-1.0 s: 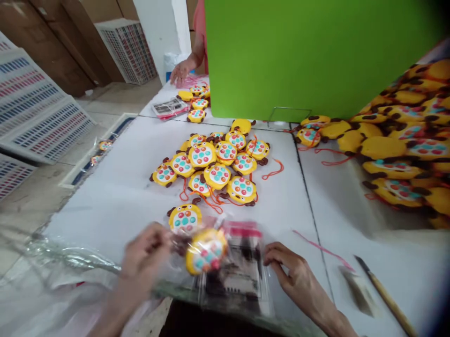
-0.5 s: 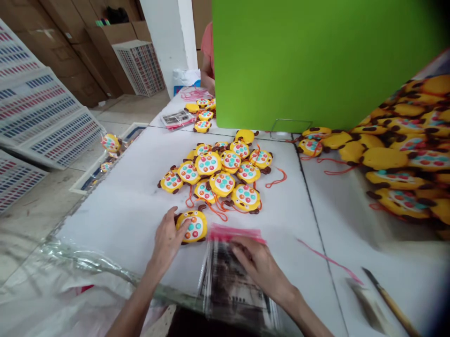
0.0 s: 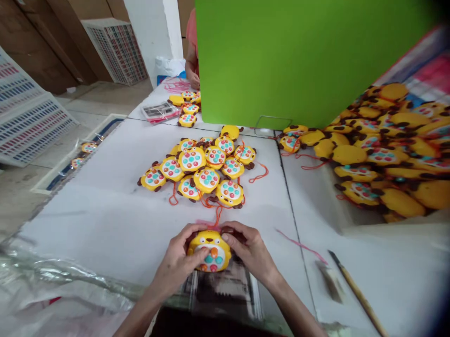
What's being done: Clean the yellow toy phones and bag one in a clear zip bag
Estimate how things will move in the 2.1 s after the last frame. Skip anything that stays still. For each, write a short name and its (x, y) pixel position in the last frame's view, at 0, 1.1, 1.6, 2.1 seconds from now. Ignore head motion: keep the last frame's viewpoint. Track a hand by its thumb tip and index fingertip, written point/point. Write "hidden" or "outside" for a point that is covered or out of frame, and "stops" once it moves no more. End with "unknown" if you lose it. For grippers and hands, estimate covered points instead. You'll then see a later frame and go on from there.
yellow toy phone with orange cord: (210, 251) (238, 234) (244, 300) (234, 255)
left hand: (210, 249)/(208, 231) (230, 255)/(237, 249) (228, 260)/(236, 242) (232, 258)/(238, 248)
right hand: (223, 236)/(218, 229) (266, 227)/(260, 226) (257, 271)/(254, 279) (262, 255)/(258, 256)

